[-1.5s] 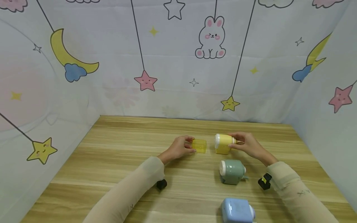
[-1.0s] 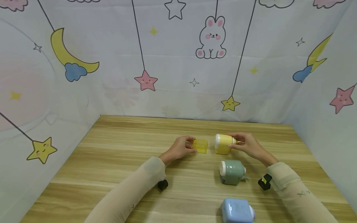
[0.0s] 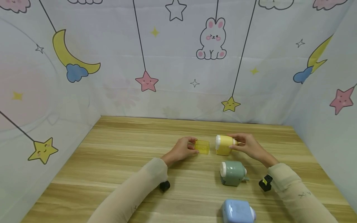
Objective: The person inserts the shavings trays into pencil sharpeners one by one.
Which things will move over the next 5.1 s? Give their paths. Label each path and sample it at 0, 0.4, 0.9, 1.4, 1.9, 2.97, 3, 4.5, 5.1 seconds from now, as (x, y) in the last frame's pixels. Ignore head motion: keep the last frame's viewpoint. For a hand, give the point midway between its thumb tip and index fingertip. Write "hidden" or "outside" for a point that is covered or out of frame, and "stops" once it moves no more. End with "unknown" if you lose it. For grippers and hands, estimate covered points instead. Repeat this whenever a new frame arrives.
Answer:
transparent yellow shavings tray: (202, 147) (203, 147) (204, 147) (205, 147) (206, 147) (209, 148) (209, 148) (212, 148) (212, 148)
left hand: (195, 145) (196, 145) (197, 145) (198, 145) (199, 145) (201, 145) (201, 145) (205, 146) (206, 145)

